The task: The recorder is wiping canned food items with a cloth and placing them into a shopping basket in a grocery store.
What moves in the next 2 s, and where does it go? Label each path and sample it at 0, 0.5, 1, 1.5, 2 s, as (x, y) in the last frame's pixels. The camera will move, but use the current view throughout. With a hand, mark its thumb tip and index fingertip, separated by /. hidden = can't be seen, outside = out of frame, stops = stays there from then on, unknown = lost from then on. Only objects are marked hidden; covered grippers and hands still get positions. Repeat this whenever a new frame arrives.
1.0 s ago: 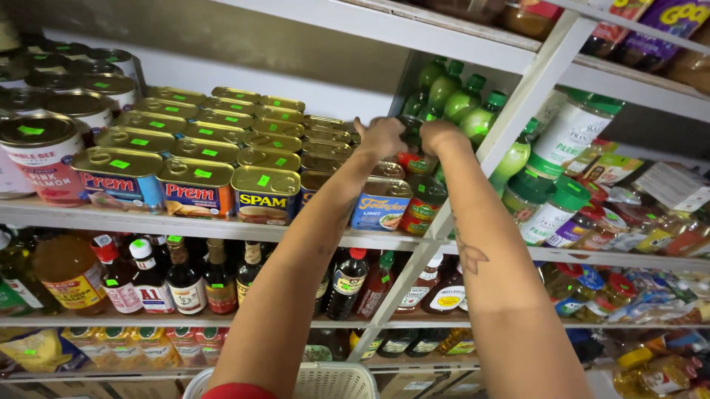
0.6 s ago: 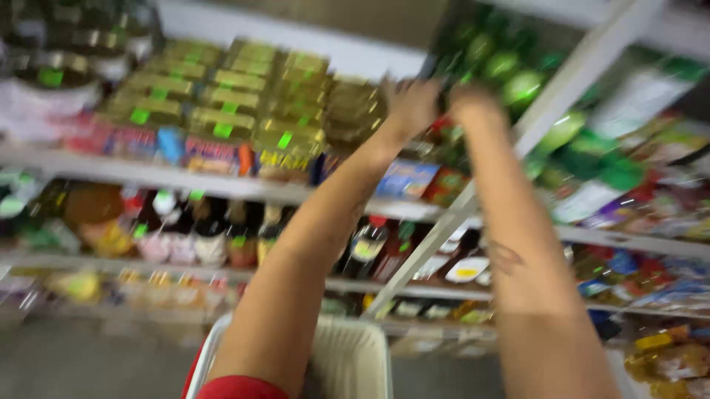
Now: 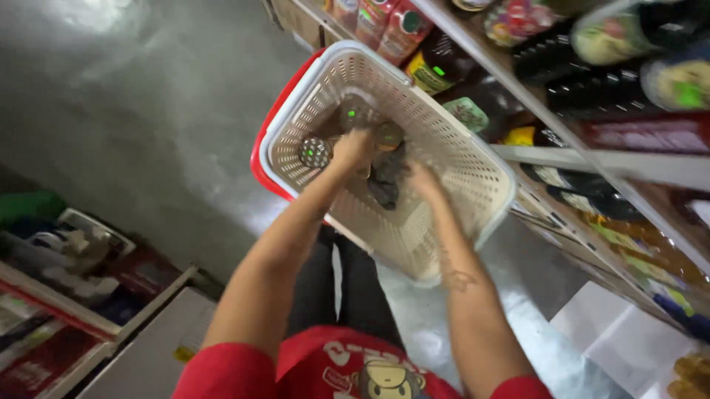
dark gray cloth: (386, 180) (409, 141) (411, 157) (480, 181) outside
round can with red and white label: (387, 136) (387, 136) (411, 112) (513, 152) outside
left hand: (378, 156)/(373, 155) (405, 128)/(400, 108) (419, 110)/(409, 108) (511, 157)/(506, 123) outside
right hand: (401, 182)/(403, 166) (396, 158)/(407, 141) (421, 153)/(430, 151) (570, 144)/(553, 117) outside

